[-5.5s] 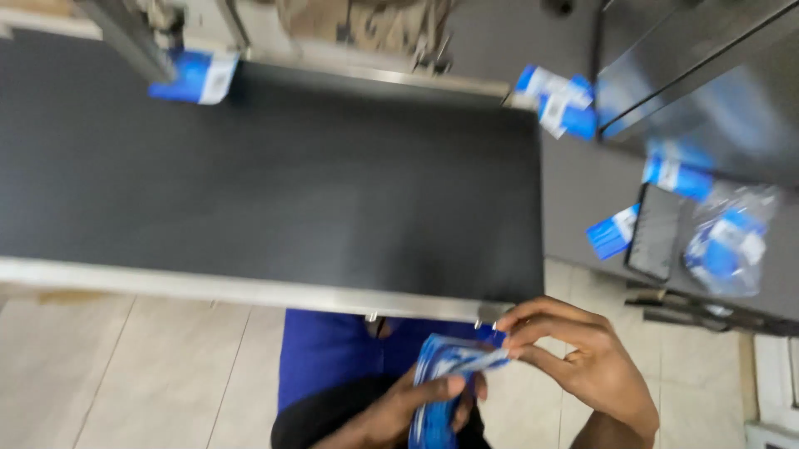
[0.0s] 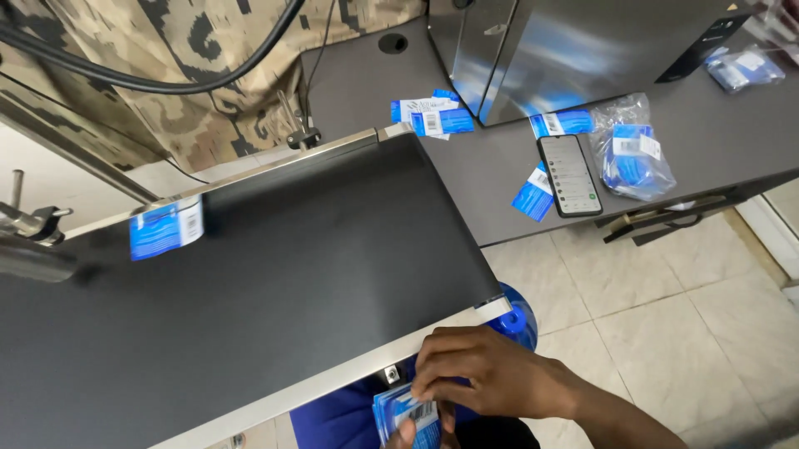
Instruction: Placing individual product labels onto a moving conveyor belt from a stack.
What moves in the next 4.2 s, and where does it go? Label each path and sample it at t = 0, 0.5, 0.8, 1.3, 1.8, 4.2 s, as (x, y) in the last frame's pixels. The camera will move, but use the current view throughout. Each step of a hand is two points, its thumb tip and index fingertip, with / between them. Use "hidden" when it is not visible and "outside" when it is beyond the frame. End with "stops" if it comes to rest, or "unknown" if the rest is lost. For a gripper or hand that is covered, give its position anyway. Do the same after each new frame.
blue barcode label: hidden (399, 196) (383, 150) (273, 192) (273, 192) hidden
right hand: (418, 393)/(414, 396) (427, 168)/(420, 151) (410, 135)/(405, 114) (403, 300)/(401, 298) (389, 416)/(387, 419) (393, 376)/(396, 379)

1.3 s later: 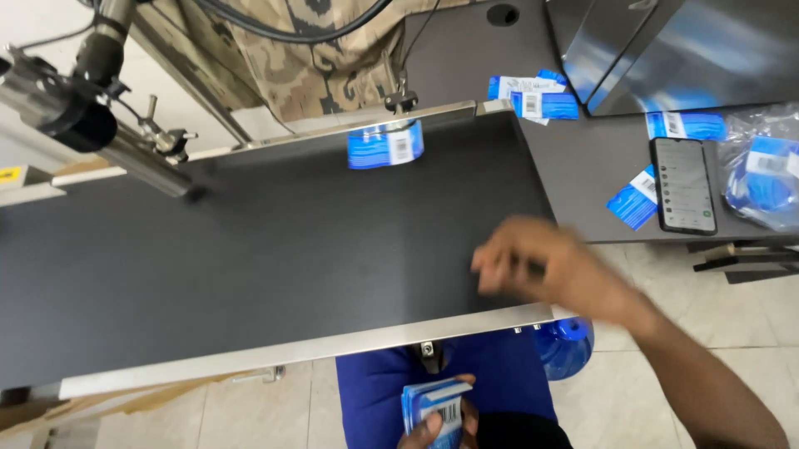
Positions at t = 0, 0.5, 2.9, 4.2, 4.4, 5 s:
stack of blue labels: (433, 414) (438, 416) (425, 417) (439, 418) (436, 424) (439, 429)
blue barcode label: hidden hidden (461, 390) (329, 158) stops
left hand: (436, 416)/(470, 377) (451, 417)/(486, 425) (443, 429)/(476, 430) (447, 416)/(480, 412) (446, 424)/(483, 427) (446, 429)/(480, 384)
right hand: (491, 277)/(488, 276) (457, 385)/(452, 388) (467, 349)/(469, 353) (462, 378)/(446, 339) (452, 396)/(436, 384) (494, 247)/(487, 234)

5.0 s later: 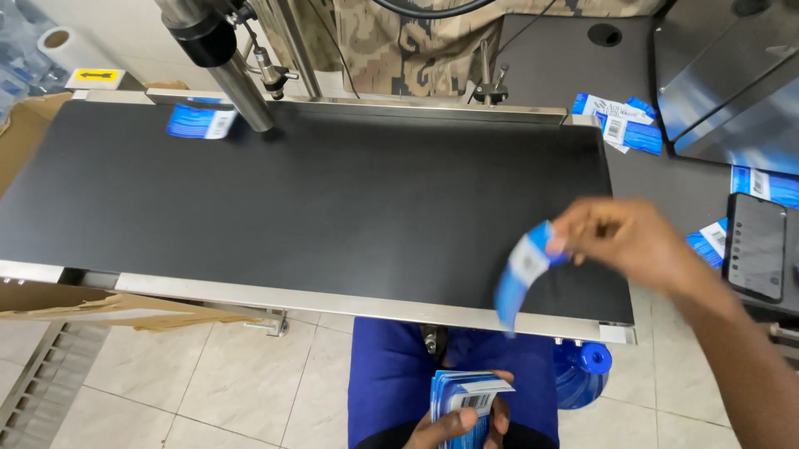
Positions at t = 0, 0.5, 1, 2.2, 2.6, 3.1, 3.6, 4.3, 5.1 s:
stack of blue labels: (463, 408) (460, 407) (453, 403) (463, 412) (458, 403) (448, 397) (457, 401) (463, 409) (454, 400)
blue barcode label: (524, 272) (561, 141) (502, 131) (502, 131) (502, 131) hidden hidden hidden hidden
blue barcode label: hidden hidden hidden (500, 330) (556, 154) (571, 134) (457, 127) (457, 127) hidden
left hand: (474, 408)/(509, 378) (474, 411)/(508, 379) (465, 409)/(499, 376) (476, 404)/(510, 372) (466, 402)/(505, 370) (451, 399)/(491, 368) (464, 394)/(501, 366) (470, 403)/(507, 424) (461, 402)/(499, 372)
right hand: (557, 249)/(551, 236) (593, 140)/(603, 123) (584, 152)/(591, 138) (527, 287)/(522, 290) (587, 145)/(593, 134) (601, 126)/(606, 115) (529, 272)/(516, 272) (475, 379)/(470, 377) (576, 144)/(579, 128)

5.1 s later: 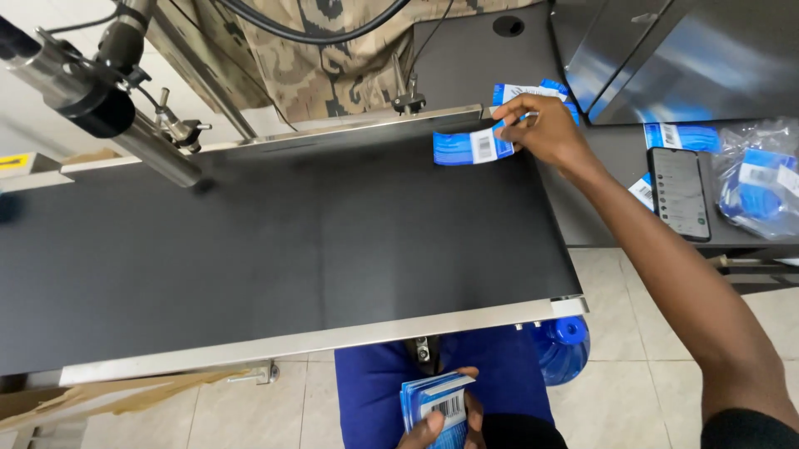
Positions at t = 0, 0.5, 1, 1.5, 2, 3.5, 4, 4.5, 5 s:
blue barcode label: (474, 146) (436, 138) (436, 138) (436, 138) (436, 138) hidden hidden hidden hidden
blue barcode label: hidden hidden hidden (460, 251) (475, 129) (64, 202) hidden hidden hidden
blue barcode label: hidden hidden hidden hidden hidden (468, 190) (473, 136) (349, 154) (349, 154)
left hand: (439, 412)/(474, 371) (430, 410)/(463, 368) (434, 403)/(474, 410) (442, 407)/(472, 370) (437, 414)/(468, 374) (448, 416)/(475, 375) (447, 411)/(475, 371) (443, 397)/(473, 398) (438, 411)/(465, 402)
right hand: (496, 136)/(494, 121) (493, 147)/(494, 141) (450, 377)/(438, 368) (485, 224)/(477, 208) (503, 120)/(500, 104) (494, 168)/(496, 152) (499, 123)/(503, 107) (451, 375)/(435, 348) (446, 357)/(450, 358)

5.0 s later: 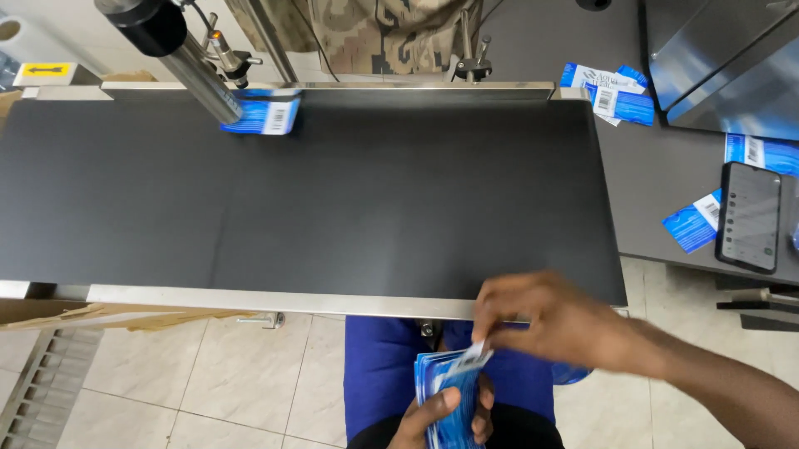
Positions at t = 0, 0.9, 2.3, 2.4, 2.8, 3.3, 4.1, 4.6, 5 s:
stack of blue labels: (447, 402) (446, 397) (455, 400) (452, 401) (445, 391) (439, 386) (449, 399) (441, 387) (440, 387)
blue barcode label: (462, 369) (542, 110) (120, 121) (120, 121) hidden hidden hidden hidden hidden
blue barcode label: hidden hidden (512, 253) (513, 194) (543, 110) (453, 107) (453, 107) (453, 107) hidden
blue barcode label: hidden hidden hidden hidden hidden hidden (491, 338) (541, 119) (520, 111)
left hand: (458, 391)/(484, 387) (457, 395)/(488, 359) (465, 388)/(495, 356) (461, 390)/(493, 357) (454, 385)/(486, 354) (444, 380)/(477, 348) (456, 388)/(488, 384) (450, 387)/(482, 351) (450, 384)/(482, 350)
right hand: (478, 341)/(482, 343) (572, 104)/(578, 84) (531, 220)/(526, 211) (548, 173)/(549, 153) (575, 106)/(576, 84) (507, 251)/(508, 241) (495, 302)/(495, 293) (565, 104)/(573, 87) (564, 90)/(576, 84)

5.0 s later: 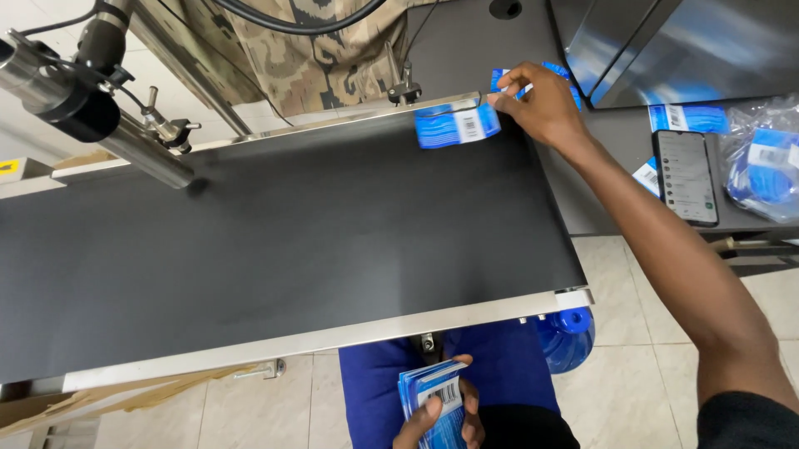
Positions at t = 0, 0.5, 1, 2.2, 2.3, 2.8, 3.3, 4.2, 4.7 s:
stack of blue labels: (432, 403) (440, 412) (443, 422) (443, 403) (442, 406) (438, 417) (438, 411) (430, 395) (433, 407)
blue barcode label: (457, 123) (311, 152) (311, 152) hidden hidden hidden hidden hidden hidden
blue barcode label: hidden hidden (414, 358) (305, 156) (305, 156) (305, 156) (305, 156) hidden hidden
blue barcode label: hidden hidden hidden hidden hidden (437, 391) (455, 208) (398, 135) (398, 135)
left hand: (439, 398)/(467, 357) (442, 395)/(475, 395) (452, 402)/(477, 387) (443, 388)/(471, 354) (442, 387)/(474, 367) (443, 399)/(471, 391) (445, 398)/(472, 359) (432, 387)/(459, 351) (434, 392)/(467, 399)
right hand: (491, 98)/(501, 90) (437, 379)/(431, 373) (457, 291)/(457, 290) (455, 286)/(446, 276) (444, 368)/(432, 344) (446, 355)/(447, 355) (482, 185)/(474, 168) (457, 248)/(455, 243) (449, 366)/(445, 367)

